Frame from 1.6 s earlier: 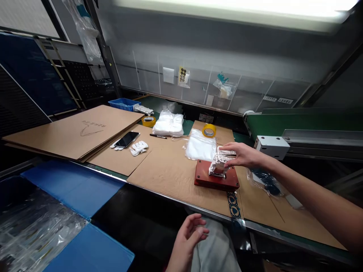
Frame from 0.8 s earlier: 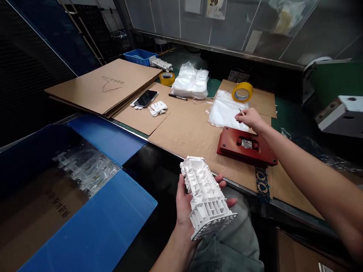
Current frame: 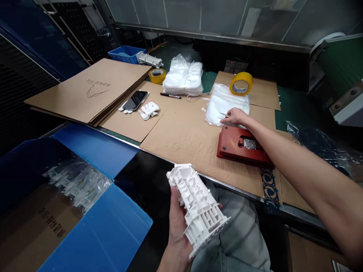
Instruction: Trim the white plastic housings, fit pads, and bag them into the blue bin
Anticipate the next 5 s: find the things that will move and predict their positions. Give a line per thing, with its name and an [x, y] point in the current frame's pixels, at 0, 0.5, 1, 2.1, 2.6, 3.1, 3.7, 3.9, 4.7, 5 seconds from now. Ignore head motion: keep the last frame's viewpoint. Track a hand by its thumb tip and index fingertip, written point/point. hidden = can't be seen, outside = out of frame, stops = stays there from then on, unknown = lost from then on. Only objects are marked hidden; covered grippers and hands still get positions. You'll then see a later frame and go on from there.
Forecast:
white plastic housing: [197, 206] [206, 201] [204, 200] [198, 211] [210, 251] [202, 258] outside outside [211, 260] [209, 243]
clear plastic bag: hidden hidden hidden [246, 96] [244, 178] [250, 249] [286, 247] [251, 219] [243, 238] [228, 231]
slim utility knife: [228, 114] [220, 116] [220, 113] [264, 94] [247, 237] [293, 255] outside [268, 270] outside outside
left hand: [178, 185]/[202, 183] [193, 190]/[196, 185] [195, 193]/[195, 186] [192, 201]/[199, 188] [208, 236]/[204, 214] [200, 250]/[201, 226] outside/[232, 233] [226, 265]/[217, 229] [207, 230]/[203, 221] [194, 215]/[193, 219]

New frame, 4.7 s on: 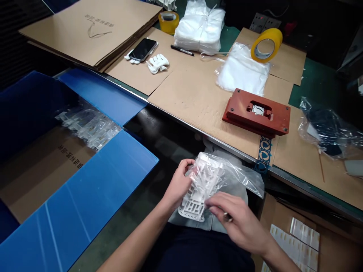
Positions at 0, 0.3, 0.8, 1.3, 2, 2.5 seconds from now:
white plastic housing: [200, 187] [200, 180] [208, 179] [204, 175] [221, 171] [229, 174]
clear plastic bag: [230, 175] [217, 174] [213, 168] [211, 175] [227, 176] [236, 182]
slim utility knife: [226, 215] [205, 218] [239, 192] [229, 184] [257, 194] [273, 207]
left hand: [200, 169]/[197, 164] [191, 161]/[189, 164] [190, 160]/[185, 171] [199, 173]/[199, 180] [229, 187]/[233, 182] [225, 193]/[237, 167]
right hand: [214, 212]/[206, 207] [206, 218]/[202, 211] [222, 190]/[226, 190] [214, 179]/[215, 177] [246, 187]/[247, 177] [255, 200]/[255, 191]

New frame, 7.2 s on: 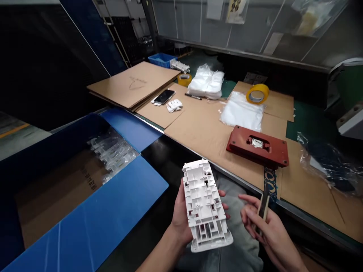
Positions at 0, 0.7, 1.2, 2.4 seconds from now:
white plastic housing: [204, 204] [219, 235] [218, 227] [219, 222]
slim utility knife: [263, 209] [250, 202] [249, 205] [251, 206]
left hand: [185, 177]/[219, 186] [202, 197]/[238, 216] [203, 197]/[234, 210] [219, 252]/[215, 202]
right hand: [246, 206]/[239, 197] [248, 205]/[241, 199] [246, 207]/[239, 202] [249, 210]/[243, 204]

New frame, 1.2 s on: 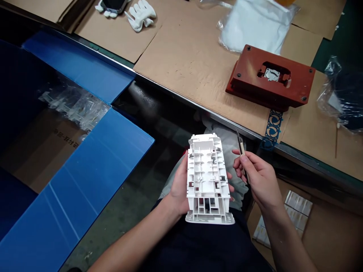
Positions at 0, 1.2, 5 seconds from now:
white plastic housing: [208, 178] [210, 174] [176, 166]
slim utility knife: [243, 154] [245, 155] [236, 171]
left hand: [192, 151]/[227, 162] [208, 200]/[205, 156] [158, 173]/[172, 149]
right hand: [240, 156]/[232, 152] [243, 159]/[236, 153] [251, 188]/[243, 172]

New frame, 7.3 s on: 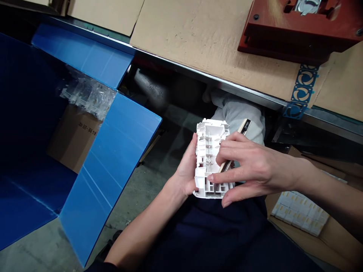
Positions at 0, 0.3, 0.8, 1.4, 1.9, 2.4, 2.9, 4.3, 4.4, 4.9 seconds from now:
white plastic housing: [212, 159] [209, 153] [188, 134] [167, 126] [162, 124] [163, 125] [163, 124] [159, 122] [159, 122] [157, 119]
slim utility knife: [234, 146] [236, 144] [248, 128] [232, 145] [232, 152] [231, 150] [232, 150] [228, 152] [227, 153] [238, 163]
left hand: [199, 134]/[222, 141] [193, 135]/[215, 133] [191, 130]/[189, 123] [187, 128]/[164, 104] [186, 130]/[157, 103] [186, 129]/[153, 104] [188, 129]/[157, 103] [183, 127]/[148, 103] [183, 126]/[150, 103] [180, 120]/[148, 99]
right hand: [226, 206]/[211, 185] [227, 172]/[213, 163] [244, 134]/[243, 121] [220, 153]/[225, 136] [220, 152]/[222, 139] [220, 153]/[222, 139] [221, 152]/[223, 142] [214, 161]/[222, 142] [215, 162]/[221, 144] [222, 166]/[217, 156]

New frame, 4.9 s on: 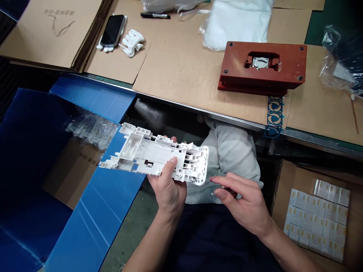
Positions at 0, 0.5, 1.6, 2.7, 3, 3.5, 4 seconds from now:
white plastic housing: [156, 155] [188, 159] [209, 213] [207, 211] [207, 210] [208, 209] [213, 202]
slim utility knife: [228, 190] [264, 159] [258, 141] [262, 141] [261, 141] [259, 149] [227, 160]
left hand: [175, 155]/[149, 139] [170, 155]/[182, 141] [181, 161]/[229, 181] [183, 160]/[227, 174] [182, 160]/[227, 174] [183, 161]/[223, 175] [193, 169]/[216, 170]
right hand: [215, 193]/[210, 183] [245, 164]/[242, 146] [231, 176]/[221, 155] [233, 175]/[226, 155] [233, 175]/[226, 155] [232, 169]/[234, 162] [218, 164]/[213, 166]

